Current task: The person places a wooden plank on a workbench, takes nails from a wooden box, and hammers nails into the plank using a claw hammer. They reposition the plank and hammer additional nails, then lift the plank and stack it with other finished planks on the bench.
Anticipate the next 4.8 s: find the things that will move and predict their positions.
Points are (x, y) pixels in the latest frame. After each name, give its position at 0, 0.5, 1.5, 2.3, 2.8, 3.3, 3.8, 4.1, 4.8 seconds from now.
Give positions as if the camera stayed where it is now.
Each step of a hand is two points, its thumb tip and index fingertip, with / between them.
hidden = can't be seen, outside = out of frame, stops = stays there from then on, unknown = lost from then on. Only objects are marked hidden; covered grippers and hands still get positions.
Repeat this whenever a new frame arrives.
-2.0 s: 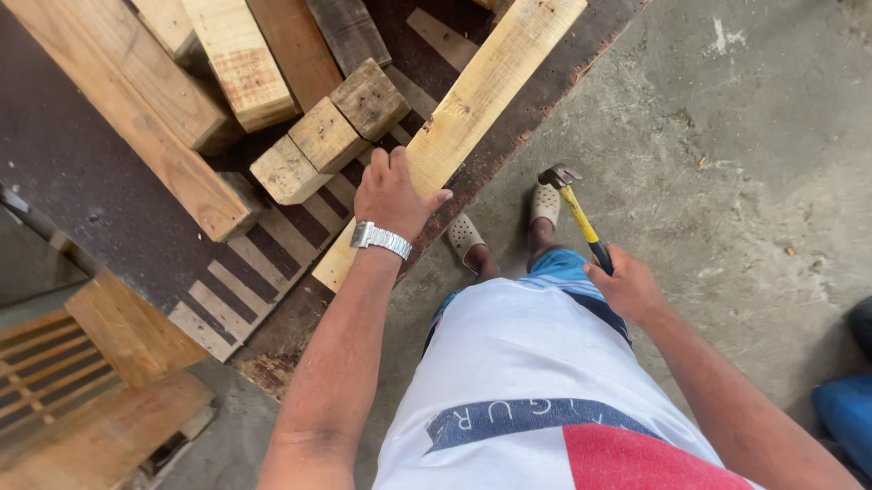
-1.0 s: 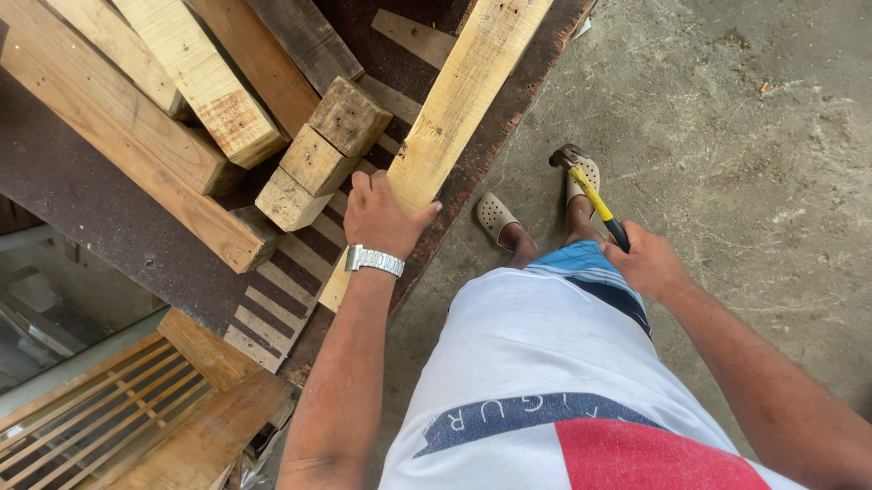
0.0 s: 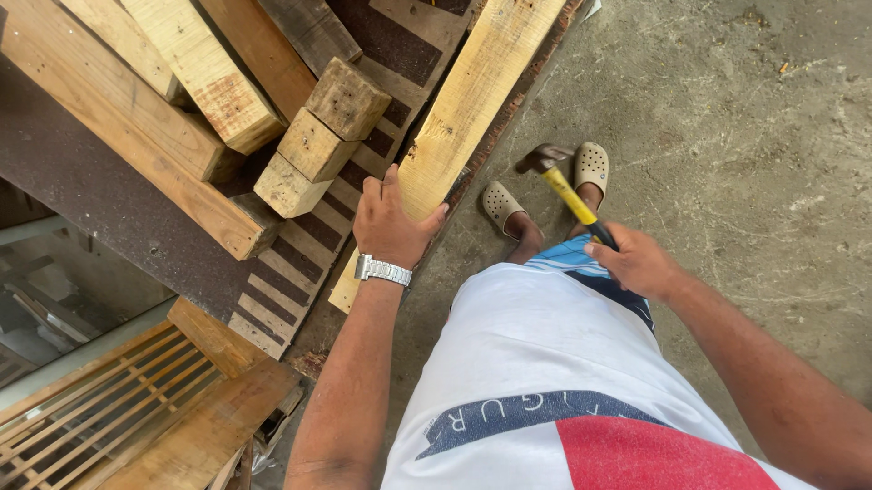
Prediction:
yellow-handled claw hammer: (576, 206) (527, 216) (555, 215) (544, 219) (544, 219) (600, 212) (763, 275) (719, 276) (601, 277)
long pale wooden plank: (444, 143) (443, 143) (448, 138) (447, 139) (449, 138) (435, 161) stops
bunch of dark nails: hidden hidden hidden hidden hidden hidden (507, 357) (544, 353) hidden
left hand: (445, 212)/(392, 169) (443, 212)/(391, 165) (446, 213)/(386, 156) (450, 202)/(389, 170) (452, 202)/(389, 161) (365, 234)/(366, 221) (498, 341)/(500, 331) (533, 337)/(537, 334) (459, 297)/(458, 296)
right hand: (589, 250)/(585, 242) (545, 249)/(560, 262) (570, 254)/(581, 259) (560, 260)/(575, 263) (559, 260)/(574, 263) (612, 250)/(631, 247) (766, 303)/(795, 304) (812, 323)/(838, 321) (645, 302)/(636, 278)

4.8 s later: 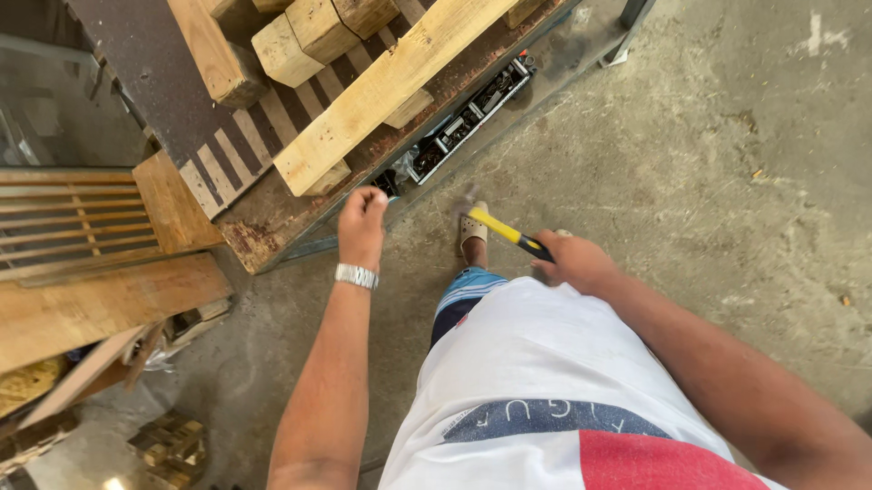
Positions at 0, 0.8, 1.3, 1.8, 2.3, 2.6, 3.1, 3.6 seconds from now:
yellow-handled claw hammer: (510, 233) (395, 161) (395, 159) (459, 230) (495, 230) (489, 217) (480, 178) (427, 114)
left hand: (382, 196)/(383, 197) (388, 74)/(392, 76) (394, 74)/(394, 76) (397, 76)/(394, 74) (398, 72)/(400, 70) (401, 72)/(404, 66) (405, 77)/(407, 69) (410, 79)/(412, 73)
right hand: (535, 264)/(538, 246) (416, 199)/(420, 183) (415, 197)/(420, 184) (472, 265)/(482, 248) (489, 272)/(504, 261) (479, 258)/(486, 249) (468, 218)/(484, 207) (423, 163)/(437, 146)

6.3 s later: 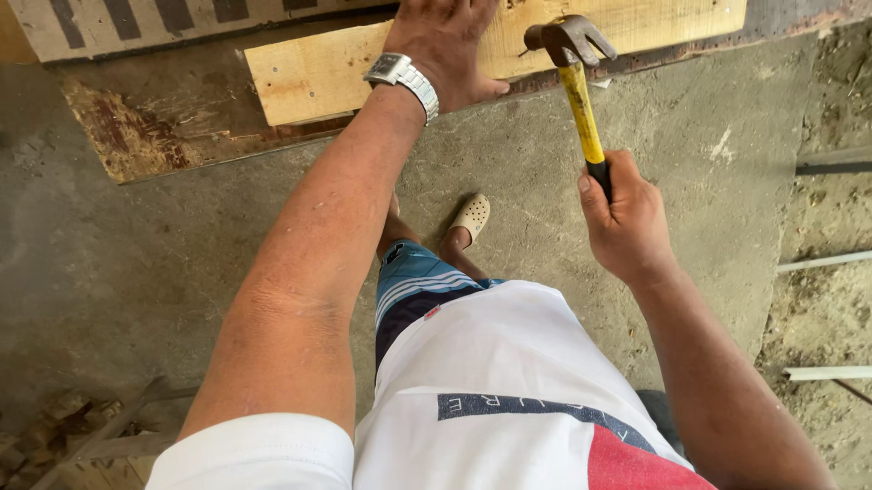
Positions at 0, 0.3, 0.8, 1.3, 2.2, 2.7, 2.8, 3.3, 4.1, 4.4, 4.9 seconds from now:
yellow-handled claw hammer: (587, 131) outside (651, 133) (620, 189) (574, 294) (574, 282) (583, 263) (603, 185) (585, 183) (582, 175) (641, 143)
right hand: (589, 179)/(594, 179) (745, 209)/(734, 189) (621, 186)/(626, 196) (610, 227)/(618, 235) (555, 321)/(556, 330) (555, 310)/(556, 325) (566, 294)/(568, 310) (595, 229)/(595, 247) (578, 223)/(584, 241) (578, 218)/(583, 233) (612, 182)/(614, 182)

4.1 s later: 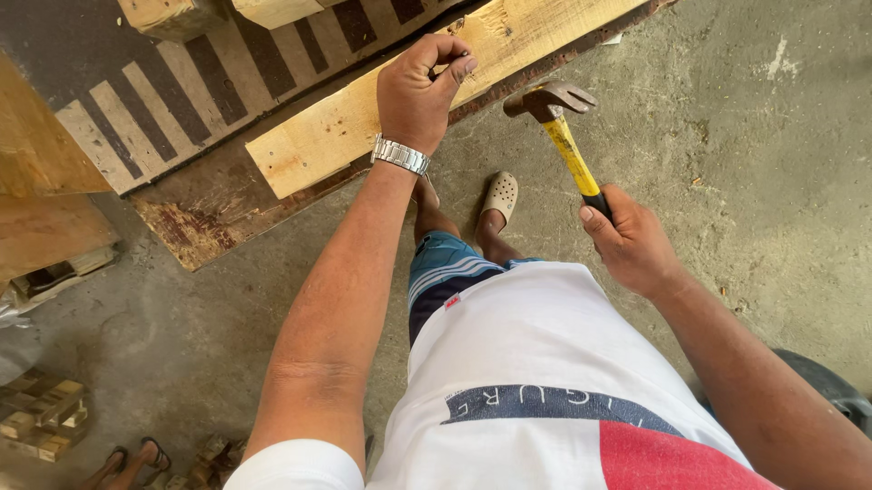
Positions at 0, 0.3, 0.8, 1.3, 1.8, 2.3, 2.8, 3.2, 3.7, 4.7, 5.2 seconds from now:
yellow-handled claw hammer: (578, 167) (572, 161) (604, 123) (593, 128) (595, 177) (596, 173) (569, 108) (558, 113) (557, 118) (754, 66) (595, 110)
left hand: (475, 56)/(467, 54) (479, 64)/(471, 60) (484, 72)/(475, 69) (474, 87)/(452, 40) (445, 110)/(417, 24) (457, 117)/(420, 24) (461, 109)/(433, 20) (464, 108)/(434, 20) (465, 106)/(429, 9) (470, 104)/(424, 12) (467, 106)/(424, 17)
right hand: (580, 210)/(594, 225) (578, 204)/(591, 217) (583, 169)/(591, 167) (595, 178)/(608, 181) (600, 219)/(610, 225) (600, 215)/(611, 221) (576, 155)/(591, 160) (566, 154)/(578, 158) (561, 157)/(576, 162) (657, 154)/(642, 147) (584, 166)/(597, 171)

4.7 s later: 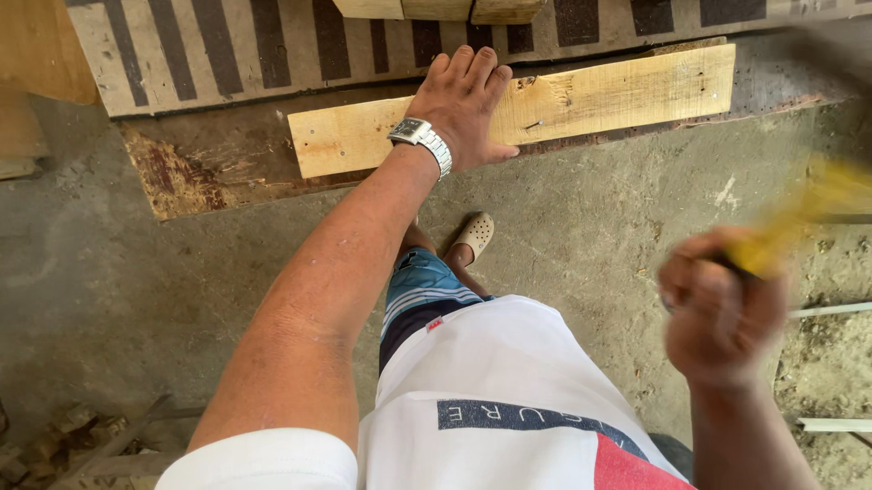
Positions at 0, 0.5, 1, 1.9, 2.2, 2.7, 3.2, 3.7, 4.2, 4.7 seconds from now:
yellow-handled claw hammer: (790, 220) (629, 201) (850, 341) (588, 201) (610, 196) (715, 249) (592, 178) (578, 186) (573, 185) (600, 275)
left hand: (513, 156)/(500, 63) (510, 156)/(498, 68) (510, 155)/(498, 66) (511, 151)/(498, 66) (511, 155)/(500, 68) (513, 154)/(502, 65) (512, 151)/(501, 63) (509, 153)/(498, 68) (509, 154)/(495, 70) (507, 122)/(493, 72)
right hand: (696, 262)/(678, 250) (607, 244)/(614, 252) (870, 328)/(809, 295) (588, 237)/(600, 245) (599, 239)/(606, 247) (672, 242)/(656, 256) (599, 226)/(605, 234) (583, 228)/(593, 230) (573, 228)/(589, 233) (595, 305)/(604, 315)

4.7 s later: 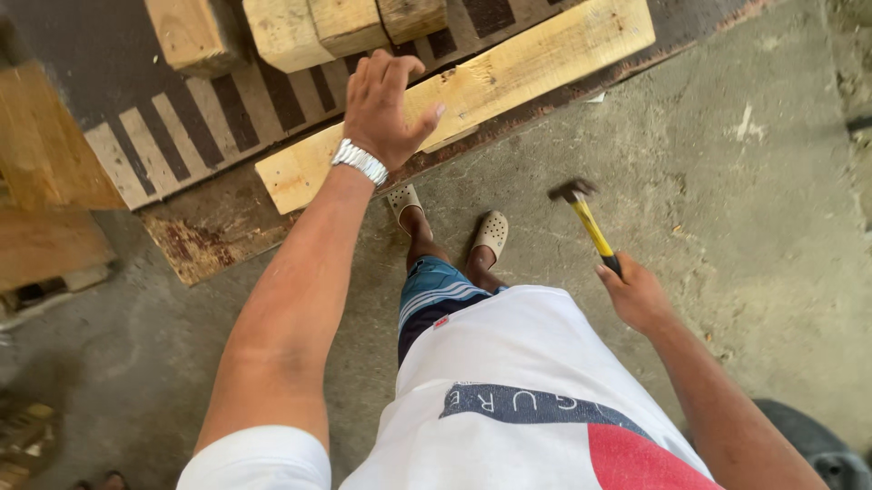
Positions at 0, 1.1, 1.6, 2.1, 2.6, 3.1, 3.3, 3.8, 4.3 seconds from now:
yellow-handled claw hammer: (597, 237) (612, 296) (514, 238) (498, 204) (500, 197) (647, 360) (638, 373) (581, 276) (613, 340)
bunch of dark nails: hidden hidden hidden hidden hidden (412, 272) (427, 293) (407, 207) (418, 251)
left hand: (440, 114)/(414, 74) (424, 162)/(397, 87) (422, 160)/(400, 76) (421, 160)/(399, 85) (418, 158)/(399, 82) (411, 252)/(417, 245) (430, 274)/(436, 265) (407, 186)/(409, 184) (417, 232)/(425, 219)
right hand: (599, 268)/(612, 276) (608, 315)/(617, 324) (546, 252)/(546, 235) (534, 215)/(531, 193) (536, 219)/(533, 196) (633, 362)/(649, 386) (635, 383)/(646, 385) (588, 298)/(592, 291) (612, 353)/(618, 348)

